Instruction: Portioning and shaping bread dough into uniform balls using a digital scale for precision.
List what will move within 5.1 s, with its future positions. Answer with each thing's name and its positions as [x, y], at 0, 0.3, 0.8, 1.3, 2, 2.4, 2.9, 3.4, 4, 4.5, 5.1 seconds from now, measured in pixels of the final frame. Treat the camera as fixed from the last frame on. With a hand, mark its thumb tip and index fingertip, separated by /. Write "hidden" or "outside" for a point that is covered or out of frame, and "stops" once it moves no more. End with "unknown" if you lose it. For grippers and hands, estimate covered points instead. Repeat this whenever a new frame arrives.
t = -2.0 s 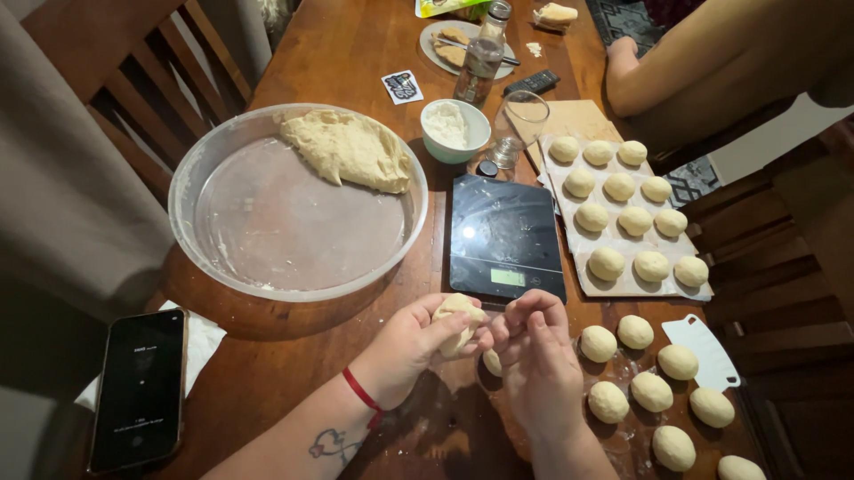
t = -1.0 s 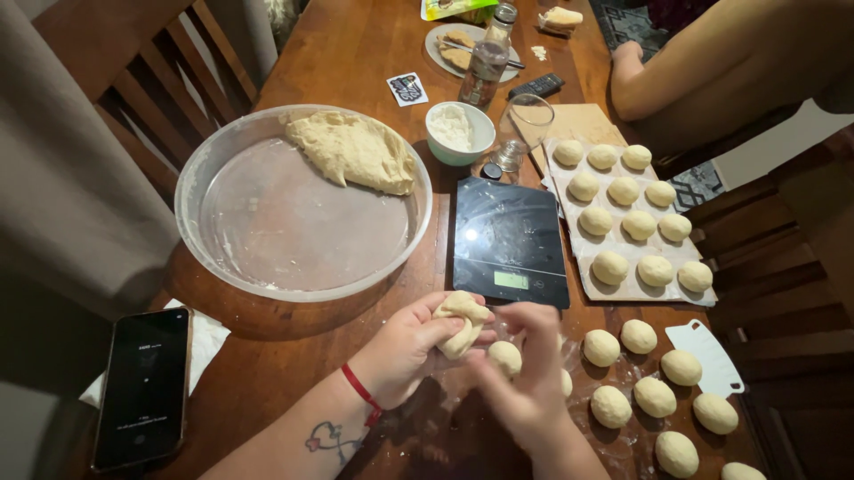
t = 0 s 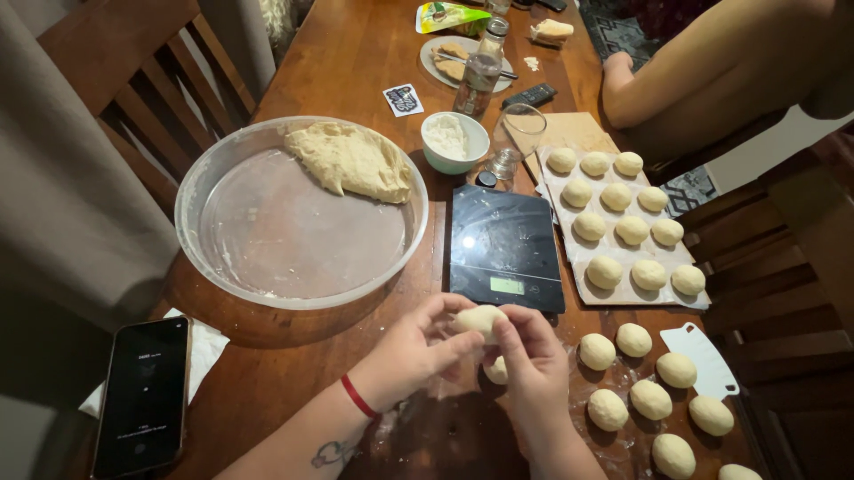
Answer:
small dough ball: [480, 323] [473, 319] [456, 318] [453, 317] [453, 325] [458, 324] [477, 321] [455, 321] [457, 331] [482, 327] [455, 328]
left hand: [477, 340]/[474, 312] [459, 311]/[465, 306] [474, 330]/[472, 312] [476, 327]/[477, 316] [462, 318]/[479, 315] [467, 319]/[479, 321] [471, 331]/[460, 311] [471, 329]/[468, 311] [469, 325]/[480, 330] [479, 343]/[467, 314] [468, 327]/[477, 321]
right hand: [501, 323]/[494, 320] [475, 344]/[485, 311] [467, 343]/[474, 323] [474, 344]/[474, 326] [457, 355]/[482, 326] [458, 353]/[485, 321] [498, 327]/[493, 308] [466, 346]/[473, 327] [470, 348]/[485, 327] [499, 336]/[505, 311] [460, 356]/[493, 326]

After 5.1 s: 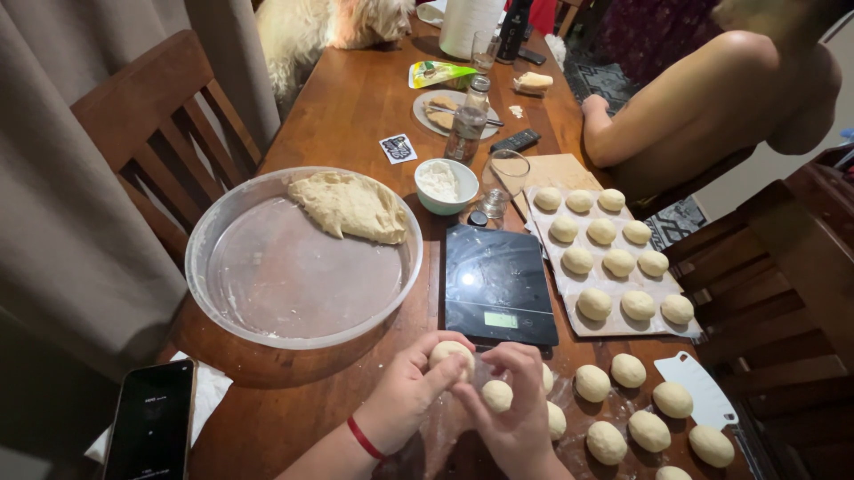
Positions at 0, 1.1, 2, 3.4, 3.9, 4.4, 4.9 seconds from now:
small dough ball: [451, 360] [450, 377] [430, 367] [449, 369] hidden hidden hidden
left hand: [463, 359]/[472, 353] [457, 349]/[468, 367] [429, 330]/[447, 360] [427, 332]/[423, 317] [414, 334]/[414, 328] [411, 336]/[400, 337] [410, 340]/[412, 338]
right hand: [457, 387]/[486, 356] [460, 384]/[473, 356] [463, 383]/[477, 348] [453, 389]/[458, 349] [368, 418]/[370, 403] [329, 444]/[326, 420] [313, 474]/[320, 450]

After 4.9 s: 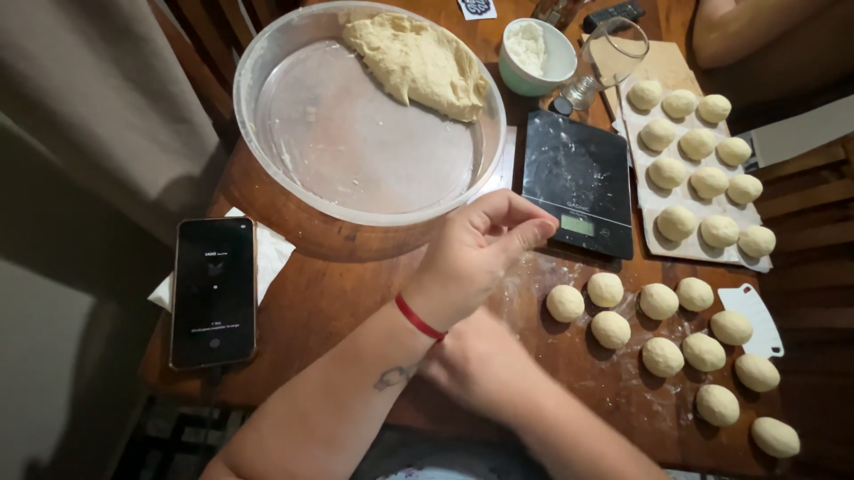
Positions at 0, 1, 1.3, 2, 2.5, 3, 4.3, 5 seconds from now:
small dough ball: hidden hidden hidden [491, 344] [491, 344] hidden [478, 297] [503, 300]
left hand: [550, 229]/[549, 226] [547, 216]/[499, 253] [528, 207]/[516, 235] [501, 308]/[496, 310] [483, 305]/[480, 294] [545, 343]/[546, 314] [514, 307]/[487, 265] [531, 306]/[497, 289]
right hand: [408, 349]/[409, 327] [398, 387]/[396, 365] [450, 324]/[465, 282] [610, 404]/[615, 374] [615, 406]/[622, 378] [621, 412]/[627, 383] [621, 413]/[629, 385] [614, 410]/[623, 388]

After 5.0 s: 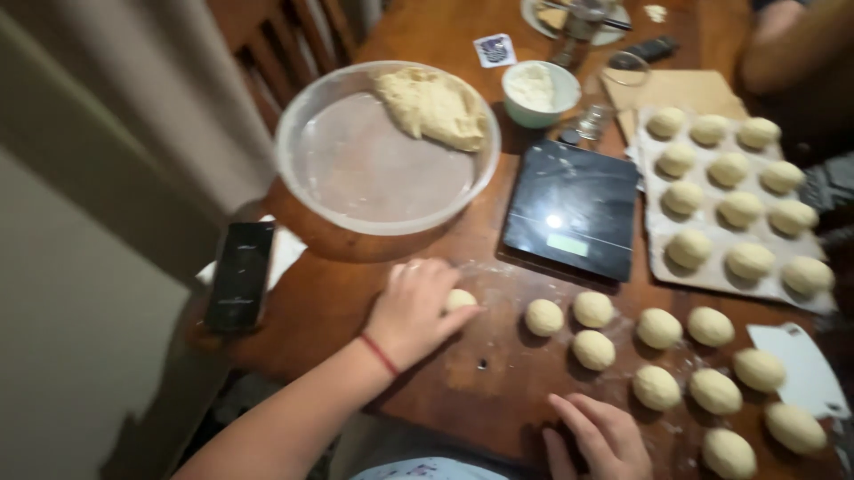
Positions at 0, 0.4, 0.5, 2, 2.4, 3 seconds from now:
small dough ball: [459, 305] [471, 323] [469, 321] [483, 325] stops
left hand: [479, 311]/[452, 294] [483, 356]/[479, 294] [474, 345]/[473, 311] [494, 367]/[578, 308] [524, 342]/[555, 316] [567, 368]/[676, 386]
right hand: [550, 422]/[555, 397] [555, 427]/[560, 400] [555, 427]/[561, 400] [576, 366]/[591, 290] [592, 375]/[586, 344] [547, 425]/[584, 353]

